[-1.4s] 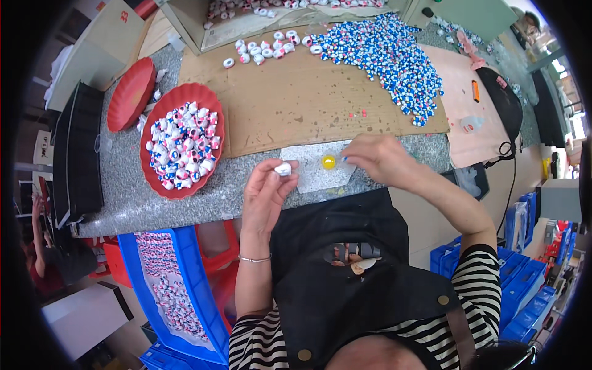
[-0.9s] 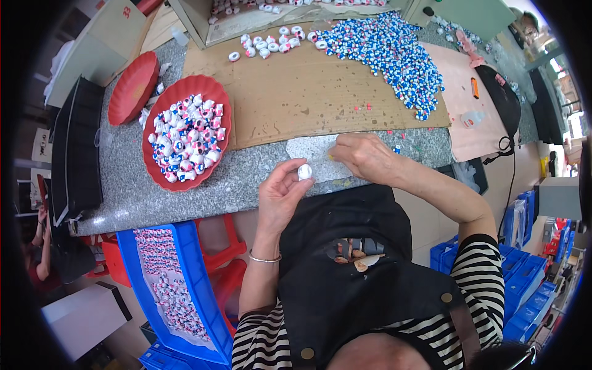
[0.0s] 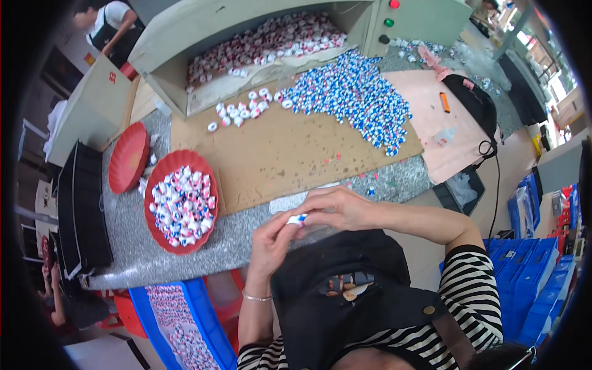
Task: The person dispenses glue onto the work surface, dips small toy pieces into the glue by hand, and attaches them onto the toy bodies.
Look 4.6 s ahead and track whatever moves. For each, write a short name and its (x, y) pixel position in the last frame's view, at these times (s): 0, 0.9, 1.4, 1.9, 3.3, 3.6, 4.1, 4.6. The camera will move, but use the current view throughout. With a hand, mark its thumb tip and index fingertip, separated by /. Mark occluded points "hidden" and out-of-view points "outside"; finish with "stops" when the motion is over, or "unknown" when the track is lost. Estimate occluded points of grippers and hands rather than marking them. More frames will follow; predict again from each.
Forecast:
white and pink toy body: (287, 104) (277, 174) (271, 221) (292, 220) hidden hidden hidden hidden
small blue and white toy piece: hidden (357, 148) (337, 174) (313, 204) hidden hidden hidden hidden
bunch of white and pink toy bodies: (241, 110) (241, 110) (241, 110) (241, 110) (241, 114) (254, 122) (283, 166) (284, 152)
left hand: (294, 224)/(301, 211) (281, 106)/(285, 97) (275, 227)/(270, 211) (297, 225)/(288, 213) (221, 118)/(208, 117) (235, 97)/(235, 100) (262, 133)/(262, 132) (263, 140)/(261, 136)
right hand: (309, 223)/(297, 215) (360, 151)/(356, 146) (324, 206)/(317, 202) (320, 204)/(316, 199) (262, 97)/(260, 88) (243, 103)/(244, 101) (268, 134)/(267, 132) (310, 124)/(310, 120)

